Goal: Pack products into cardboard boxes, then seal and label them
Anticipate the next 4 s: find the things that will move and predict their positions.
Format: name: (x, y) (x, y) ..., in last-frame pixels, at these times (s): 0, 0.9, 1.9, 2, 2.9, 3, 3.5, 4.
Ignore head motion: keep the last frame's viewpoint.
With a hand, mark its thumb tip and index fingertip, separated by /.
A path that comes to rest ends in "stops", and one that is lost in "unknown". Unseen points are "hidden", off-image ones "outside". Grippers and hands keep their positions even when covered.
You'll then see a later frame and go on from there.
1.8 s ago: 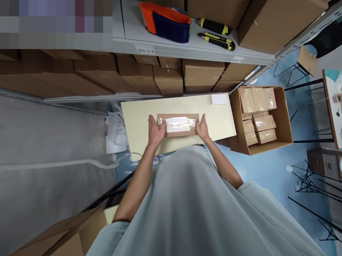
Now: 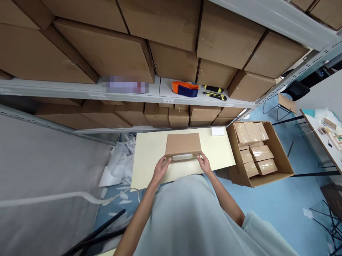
small flat cardboard box: (183, 147) (185, 151) (188, 156) (188, 155) (189, 152) stops
right hand: (198, 154)/(197, 149) (198, 160)/(201, 152) (205, 154)/(204, 151) (209, 151)/(207, 148) (222, 134)/(219, 131) (222, 134)/(219, 132) (223, 134)/(220, 134) (223, 132)/(220, 133)

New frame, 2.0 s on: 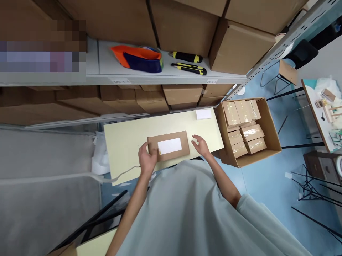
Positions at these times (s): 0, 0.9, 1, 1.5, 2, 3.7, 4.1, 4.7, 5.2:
white label with yellow mark: (204, 114) (204, 114) (204, 114) (204, 114) (202, 113) (189, 114) (190, 128) (180, 146) (143, 164)
right hand: (191, 141)/(191, 137) (209, 118)/(206, 115) (209, 118)/(206, 116) (210, 118)/(207, 118) (210, 115)/(207, 117) (199, 117)/(195, 111) (196, 115)/(196, 114) (179, 144)/(185, 147) (143, 162)/(158, 161)

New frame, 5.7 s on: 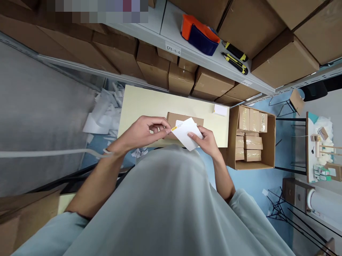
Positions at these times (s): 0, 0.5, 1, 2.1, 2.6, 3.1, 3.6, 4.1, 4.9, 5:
white label with yellow mark: (188, 134) (197, 133) (203, 131) (152, 131) (129, 114) (152, 126) (186, 120) (207, 122) (208, 124) (205, 122)
white label backing paper: hidden hidden hidden (148, 131) (80, 109) outside hidden hidden hidden hidden
left hand: (174, 131)/(169, 134) (198, 132)/(194, 135) (203, 136)/(201, 139) (146, 132)/(146, 134) unknown
right hand: (188, 133)/(193, 138) (200, 131)/(198, 132) (204, 135)/(202, 137) (157, 132)/(158, 136) (147, 121)/(150, 126) (161, 125)/(163, 130) (194, 119)/(193, 124) (212, 123)/(210, 126) stops

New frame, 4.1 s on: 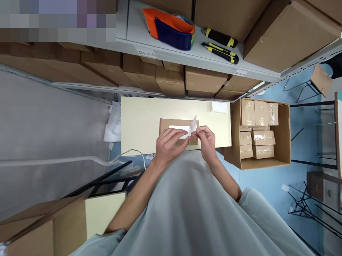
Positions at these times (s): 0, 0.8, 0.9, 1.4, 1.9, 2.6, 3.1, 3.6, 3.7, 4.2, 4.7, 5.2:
white label with yellow mark: (192, 128) (194, 129) (191, 128) (183, 132) (173, 146) (179, 139) (178, 137) (181, 134) (181, 134) (182, 134) (181, 134) (180, 132)
left hand: (188, 136)/(188, 135) (185, 133)/(186, 133) (181, 132)/(182, 133) (177, 137)/(175, 137) (172, 148)/(170, 149) (172, 141)/(170, 142) (174, 131)/(175, 132) (180, 127)/(180, 129) (181, 127)/(180, 128) (181, 129)/(182, 128) (184, 130)/(183, 129) (182, 142)/(183, 130)
right hand: (197, 129)/(196, 133) (197, 131)/(196, 134) (197, 132)/(195, 133) (193, 134)/(194, 136) (183, 150)/(184, 152) (186, 141)/(188, 142) (176, 143)/(178, 147) (176, 139)/(175, 143) (176, 139)/(175, 143) (178, 139)/(175, 143) (181, 138)/(182, 135) (183, 136)/(185, 126)

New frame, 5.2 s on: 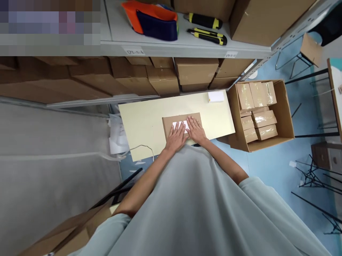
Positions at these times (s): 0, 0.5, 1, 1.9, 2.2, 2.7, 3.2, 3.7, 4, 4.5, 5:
orange and blue tape dispenser: (152, 21) (152, 21) (152, 21) (152, 21) (152, 21) (152, 21) (152, 21) (152, 21) (152, 21) (146, 19) (156, 41)
small flat cardboard box: (182, 127) (182, 127) (182, 127) (182, 127) (182, 127) (182, 126) (179, 125) (172, 116) stops
white label with yellow mark: (182, 127) (182, 127) (182, 127) (182, 127) (182, 127) (183, 126) (180, 124) (172, 115) stops
left hand: (187, 135)/(186, 124) (185, 129)/(178, 119) (186, 130)/(185, 120) (179, 129)/(175, 118) (172, 128)/(165, 119) (169, 127)/(166, 127) (167, 128)/(165, 128) (163, 122)/(159, 119) (146, 91)/(136, 81) (148, 36)/(142, 13) (158, 78)/(156, 66)
right hand: (186, 129)/(186, 119) (188, 127)/(188, 116) (187, 128)/(183, 119) (188, 128)/(185, 119) (195, 124)/(194, 114) (198, 134)/(197, 127) (196, 130)/(193, 124) (188, 124)/(187, 117) (187, 100)/(188, 88) (153, 27)/(151, 12) (155, 47)/(156, 46)

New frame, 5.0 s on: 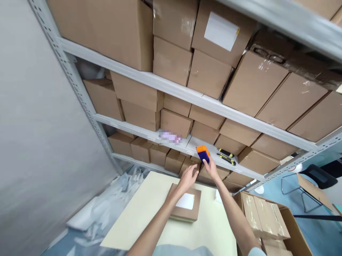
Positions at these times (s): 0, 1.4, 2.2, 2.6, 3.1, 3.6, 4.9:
orange and blue tape dispenser: (203, 154) (197, 219) (195, 239) (204, 245) (206, 250) (213, 247) (211, 219)
left hand: (197, 171)/(198, 165) (189, 212)/(193, 209) (188, 230)/(188, 236) (201, 238)/(202, 233) (202, 239)/(199, 245) (205, 234)/(201, 240) (184, 219)/(184, 218)
right hand: (203, 158)/(202, 157) (192, 233)/(193, 228) outside/(192, 250) outside outside outside (211, 227)/(215, 222)

